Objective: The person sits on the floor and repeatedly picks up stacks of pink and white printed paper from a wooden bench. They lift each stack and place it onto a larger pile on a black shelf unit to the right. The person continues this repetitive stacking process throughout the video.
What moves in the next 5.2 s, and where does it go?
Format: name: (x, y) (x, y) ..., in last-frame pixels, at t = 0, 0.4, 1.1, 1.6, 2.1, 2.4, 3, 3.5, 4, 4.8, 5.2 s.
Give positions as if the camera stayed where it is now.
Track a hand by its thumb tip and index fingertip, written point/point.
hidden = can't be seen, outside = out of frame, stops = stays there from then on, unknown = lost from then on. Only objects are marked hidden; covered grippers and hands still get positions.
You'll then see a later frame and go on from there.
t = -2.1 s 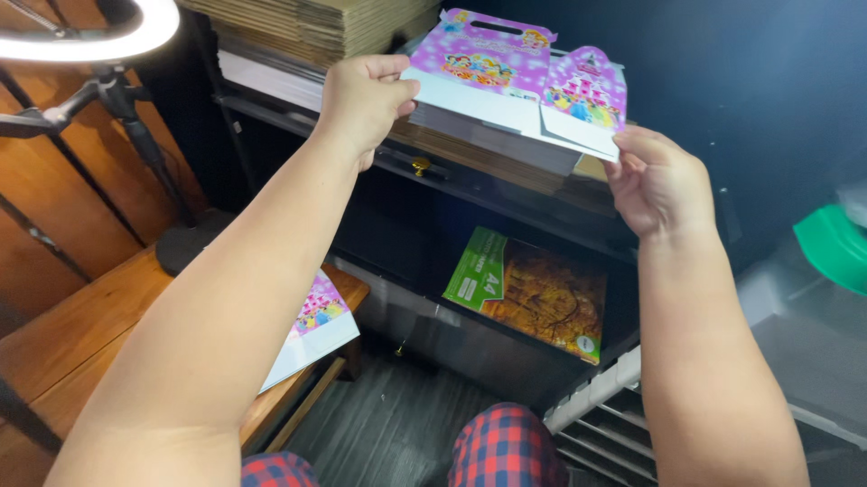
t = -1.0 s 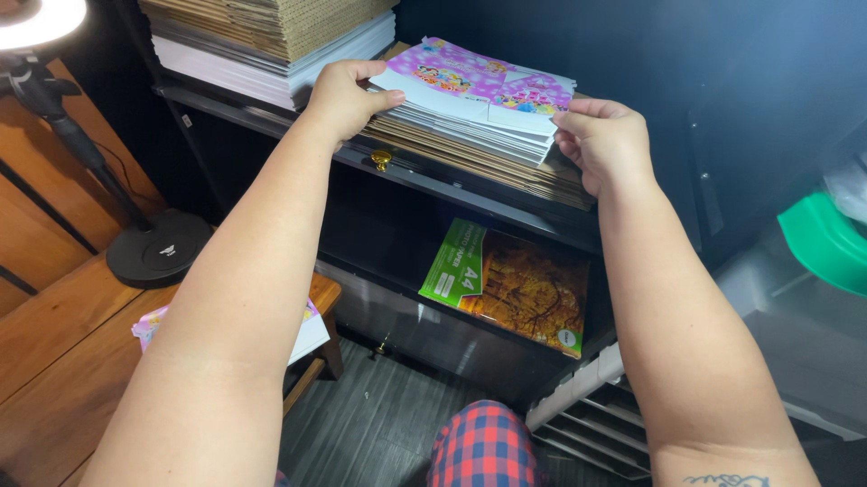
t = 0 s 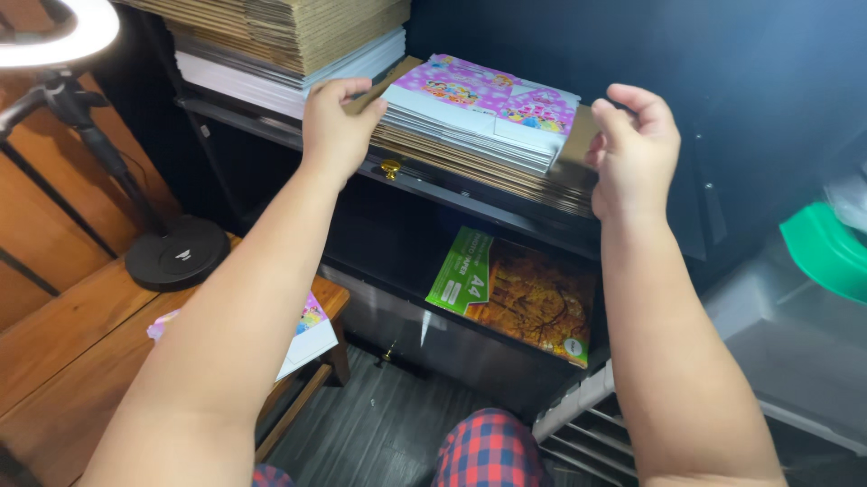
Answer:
pink princess flat gift box: (306, 329) (306, 329) (306, 329) (217, 345) (216, 346) (206, 347) (213, 342) (215, 343) (208, 341) (191, 296) (227, 234)
left hand: (382, 101)/(372, 82) (236, 296)/(227, 279) (181, 398)/(161, 390) (188, 406)/(169, 383) (183, 401)/(168, 384) (170, 397)/(162, 386) (171, 391)/(155, 386) (170, 394)/(156, 386) (163, 396)/(152, 384) (109, 354)/(102, 332) (94, 286)/(122, 259)
right hand: (599, 105)/(613, 92) (437, 221)/(442, 210) (320, 342)/(333, 320) (321, 335)/(332, 320) (315, 344)/(327, 323) (302, 350)/(315, 329) (302, 354)/(315, 327) (300, 355)/(313, 329) (299, 354)/(307, 328) (322, 299)/(327, 273) (397, 242)/(388, 216)

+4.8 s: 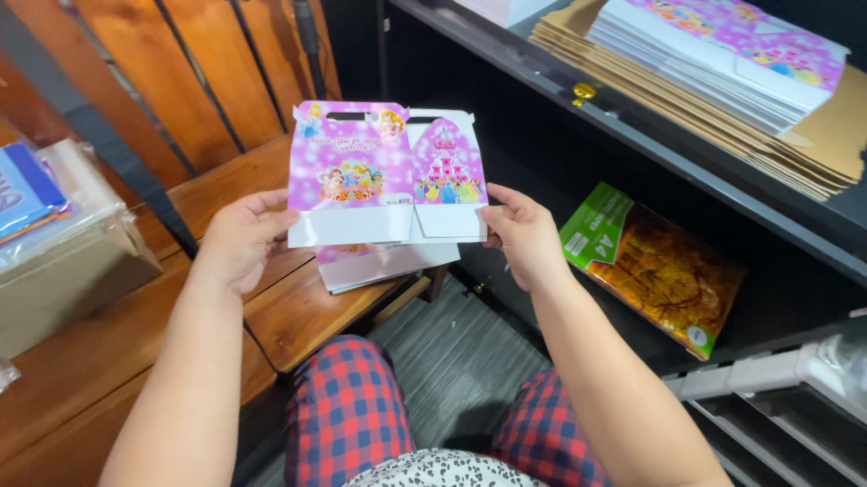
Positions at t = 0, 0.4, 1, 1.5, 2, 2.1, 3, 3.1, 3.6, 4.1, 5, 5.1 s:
pink princess flat gift box: (387, 176) (462, 118) (694, 32) outside (718, 15) (712, 16) (701, 32) (700, 31) (709, 35) stops
pink princess flat gift box: (387, 265) (387, 265) (387, 265) (387, 265) (387, 265) (387, 265) (387, 265) (387, 265) (387, 265) (387, 265) (363, 228) (360, 225)
left hand: (303, 212)/(297, 193) (338, 143)/(352, 127) (577, 47)/(586, 15) outside outside outside (622, 13)/(604, 1) (620, 16)/(603, 3) (541, 79)/(537, 56) (328, 245)/(319, 231) (321, 264)/(311, 257) (322, 265)/(312, 258)
right hand: (481, 210)/(486, 188) (605, 164)/(590, 139) (861, 113)/(851, 82) outside (847, 56)/(858, 50) (840, 61)/(848, 57) (818, 79)/(827, 80) (817, 80)/(826, 81) outside (518, 211)/(518, 205) (424, 258)/(436, 236) (423, 259)/(435, 237)

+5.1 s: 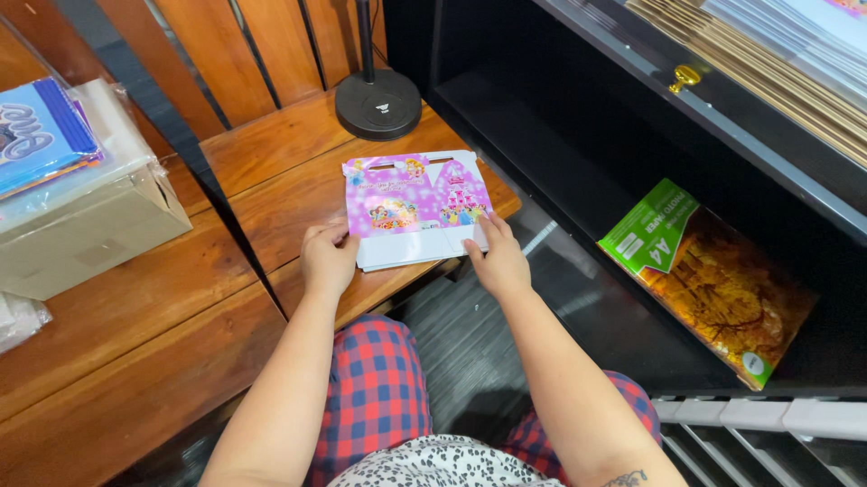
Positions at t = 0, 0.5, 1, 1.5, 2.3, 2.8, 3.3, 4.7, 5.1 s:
pink princess flat gift box: (416, 208) (412, 204) (412, 201) (410, 195) (479, 148) (687, 74) outside outside outside
left hand: (358, 236)/(348, 227) (356, 225)/(351, 216) (364, 231)/(353, 217) (347, 229)/(337, 212) (363, 176)/(357, 150) (476, 112)/(464, 66) (761, 8)/outside outside outside
right hand: (466, 242)/(480, 219) (465, 240)/(479, 218) (464, 240)/(479, 217) (487, 225)/(502, 210) (558, 196)/(559, 177) (807, 174)/(818, 136) outside outside outside

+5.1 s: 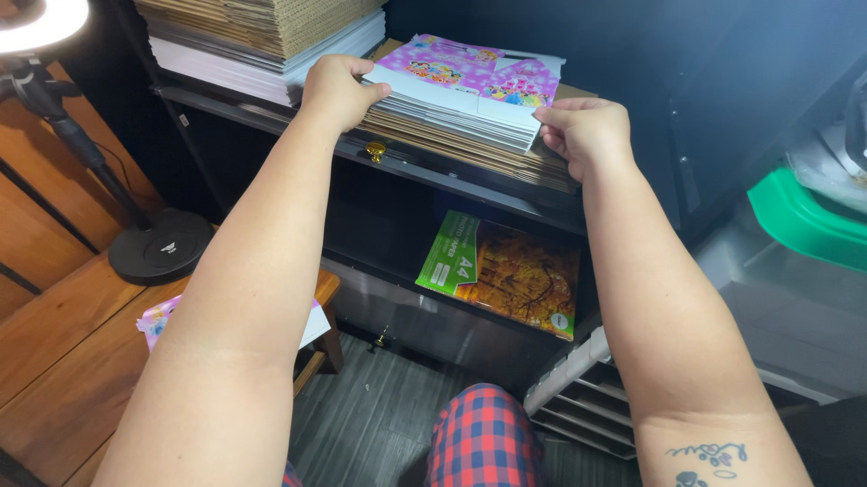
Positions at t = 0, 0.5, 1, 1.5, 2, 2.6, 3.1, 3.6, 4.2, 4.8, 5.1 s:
pink princess flat gift box: (313, 322) (313, 322) (313, 322) (313, 322) (163, 349) (165, 344) (165, 341) (173, 340) (155, 333) (149, 266) (164, 208)
left hand: (391, 89)/(370, 66) (366, 77)/(352, 53) (197, 258)/(189, 245) (148, 386)/(138, 381) (180, 386)/(149, 383) (183, 386)/(155, 375) (183, 383)/(153, 366) (177, 375)/(146, 364) (141, 381)/(110, 359) (109, 311)/(87, 271) (92, 256)/(82, 210)
right hand: (534, 110)/(545, 107) (578, 85)/(577, 76) (439, 181)/(442, 171) (299, 327)/(301, 299) (282, 343)/(294, 315) (280, 345)/(295, 315) (277, 345)/(294, 315) (282, 345)/(294, 314) (296, 308)/(299, 295) (313, 253)/(319, 227) (355, 210)/(353, 178)

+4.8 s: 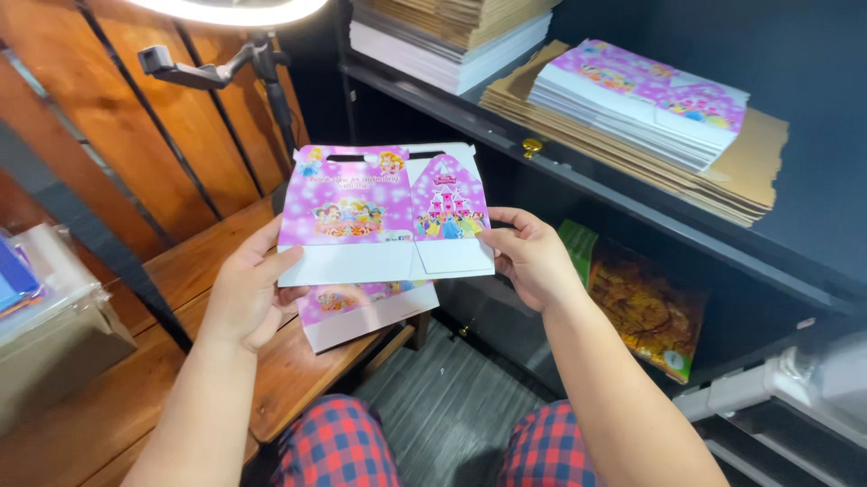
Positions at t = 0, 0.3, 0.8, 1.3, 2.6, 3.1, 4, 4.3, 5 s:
pink princess flat gift box: (386, 214) (425, 168) (580, 112) (650, 71) (635, 91) stops
pink princess flat gift box: (368, 311) (368, 311) (368, 311) (368, 311) (368, 311) (368, 311) (368, 311) (368, 311) (299, 288)
left hand: (306, 247)/(292, 212) (325, 199)/(316, 162) (484, 147)/(494, 113) (551, 79)/(535, 53) (556, 77)/(545, 62) (555, 83)/(553, 81) (323, 268)/(315, 267) (294, 311)/(280, 305) (320, 339)/(295, 318)
right hand: (475, 232)/(477, 210) (533, 199)/(532, 170) (709, 159)/(699, 133) (762, 121)/(764, 109) (727, 121)/(730, 118) (722, 125)/(726, 126) (497, 229)/(498, 218) (430, 277)/(429, 264) (391, 313)/(394, 294)

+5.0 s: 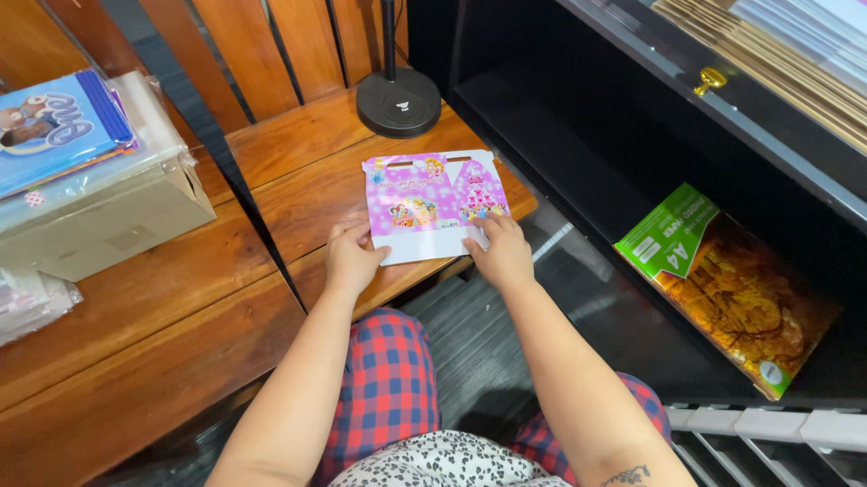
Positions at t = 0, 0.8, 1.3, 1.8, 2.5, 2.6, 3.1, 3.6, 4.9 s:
pink princess flat gift box: (433, 206) (428, 201) (428, 198) (430, 197) (439, 190) (439, 189) (473, 185) outside outside
left hand: (390, 251)/(368, 224) (375, 228)/(372, 212) (375, 229)/(370, 213) (381, 221)/(377, 213) (376, 221)/(370, 207) (372, 219)/(366, 204) (379, 201)/(374, 183) (423, 138)/(407, 98) outside
right hand: (467, 241)/(474, 222) (467, 241)/(474, 221) (466, 240)/(473, 221) (467, 241)/(473, 220) (510, 222)/(519, 209) (514, 222)/(521, 210) (532, 215)/(534, 203) (702, 172)/(705, 145) outside

